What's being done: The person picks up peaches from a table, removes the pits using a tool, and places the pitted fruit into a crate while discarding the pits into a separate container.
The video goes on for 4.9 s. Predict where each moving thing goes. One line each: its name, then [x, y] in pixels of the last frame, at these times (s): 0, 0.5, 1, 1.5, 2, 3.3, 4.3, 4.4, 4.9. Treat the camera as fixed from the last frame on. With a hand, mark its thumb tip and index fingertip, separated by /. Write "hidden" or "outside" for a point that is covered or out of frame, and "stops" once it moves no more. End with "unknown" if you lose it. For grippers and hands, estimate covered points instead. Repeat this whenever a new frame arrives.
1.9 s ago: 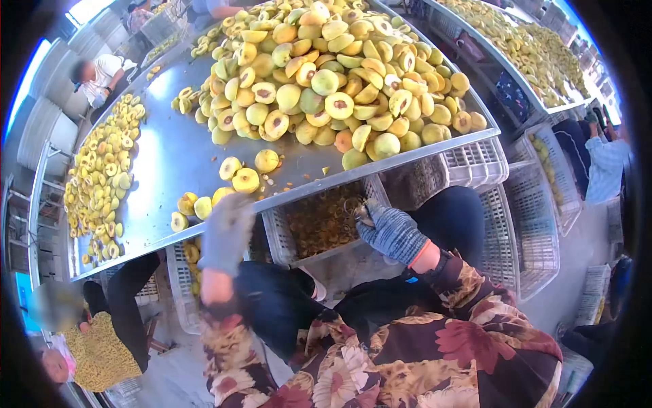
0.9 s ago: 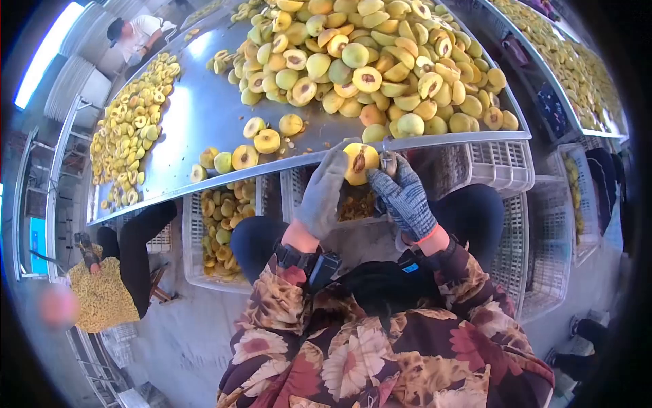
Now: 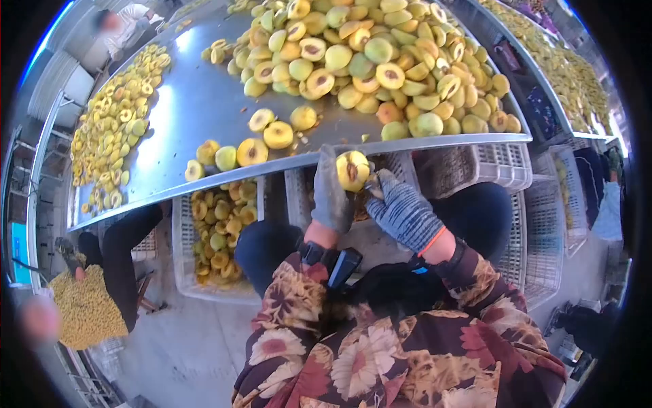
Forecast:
metal pitting tool: [373, 184] [362, 176] [362, 193] [358, 201] [361, 200] [388, 194] [364, 181] stops
yellow peach half: hidden hidden hidden hidden hidden [331, 124] [356, 171] stops
left hand: [338, 151]/[356, 151] [328, 153]/[350, 145] [319, 147]/[355, 163] [325, 146]/[359, 167] [324, 142]/[359, 158] [307, 115]/[328, 104] [332, 155]/[348, 146] [334, 159]/[349, 150] [330, 161]/[346, 147]
right hand: [371, 199]/[377, 184] [359, 196]/[365, 176] [357, 209]/[359, 202] [356, 226]/[351, 219] [370, 222]/[364, 224] [389, 204]/[394, 190] [361, 201]/[367, 179] [361, 202]/[365, 179] [357, 204]/[356, 184]

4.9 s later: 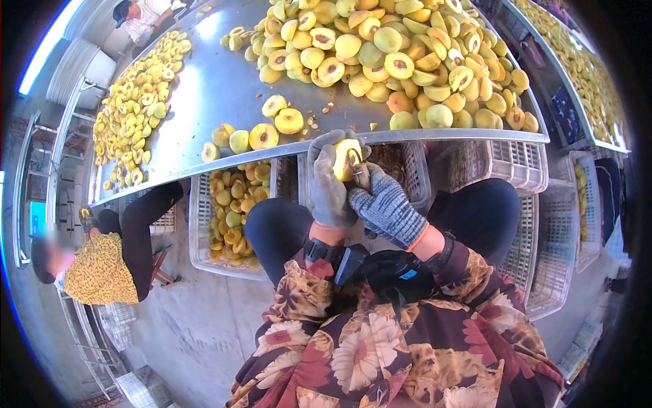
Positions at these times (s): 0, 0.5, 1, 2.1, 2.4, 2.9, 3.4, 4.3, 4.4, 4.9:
metal pitting tool: [360, 173] [360, 177] [373, 175] [406, 185] [425, 150] [377, 181] [365, 181] [366, 195] [367, 195] [366, 190]
yellow peach half: [347, 159] [347, 163] [349, 152] [319, 130] [313, 126] stops
yellow peach half: [330, 70] [330, 70] [330, 70] [372, 108] [385, 121] [339, 165] [350, 173] [358, 176] [360, 176] [364, 169]
left hand: [324, 149]/[341, 136] [331, 152]/[340, 141] [327, 134]/[336, 130] [338, 77]/[332, 60] [392, 131]/[377, 113] [362, 176]/[347, 150] [335, 157]/[356, 151] [349, 148]/[367, 167] [353, 150]/[368, 169] [347, 142]/[374, 159]
right hand: [352, 191]/[353, 172] [352, 194]/[351, 176] [363, 187]/[366, 168] [401, 197]/[405, 193] [415, 168]/[416, 147] [374, 194]/[381, 177] [363, 198]/[371, 178] [371, 222]/[364, 216] [375, 226]/[369, 220] [383, 216]/[372, 213]

